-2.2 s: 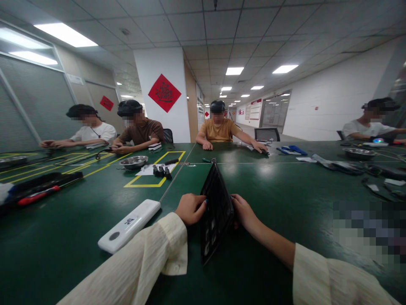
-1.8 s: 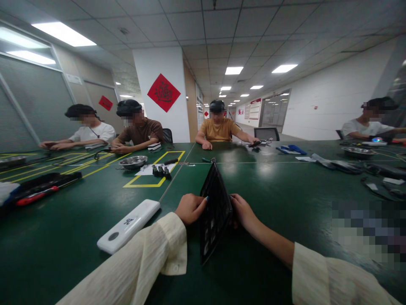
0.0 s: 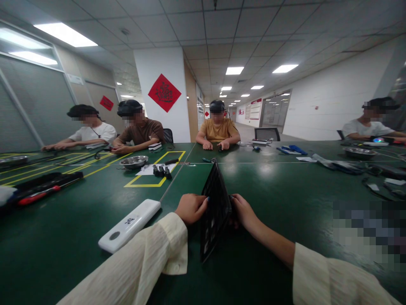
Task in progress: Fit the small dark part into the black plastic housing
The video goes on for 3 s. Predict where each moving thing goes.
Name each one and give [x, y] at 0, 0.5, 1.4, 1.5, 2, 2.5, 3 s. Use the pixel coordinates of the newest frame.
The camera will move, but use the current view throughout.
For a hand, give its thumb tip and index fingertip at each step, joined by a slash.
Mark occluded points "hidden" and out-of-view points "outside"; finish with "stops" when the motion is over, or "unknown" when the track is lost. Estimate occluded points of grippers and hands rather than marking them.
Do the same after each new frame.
small dark part: hidden hidden [233, 206] [234, 204] [227, 197] [225, 196] [221, 198]
left hand: [208, 200]/[202, 210] [208, 200]/[201, 211] [207, 202]/[203, 211] [207, 202]/[206, 209] [207, 208]/[207, 207] [208, 206]/[205, 207] [205, 209]/[203, 207]
right hand: [230, 198]/[226, 199] [230, 198]/[226, 198] [234, 194]/[228, 202] [235, 193]/[229, 201] [230, 193]/[232, 187] [234, 191]/[233, 187] [232, 195]/[230, 184]

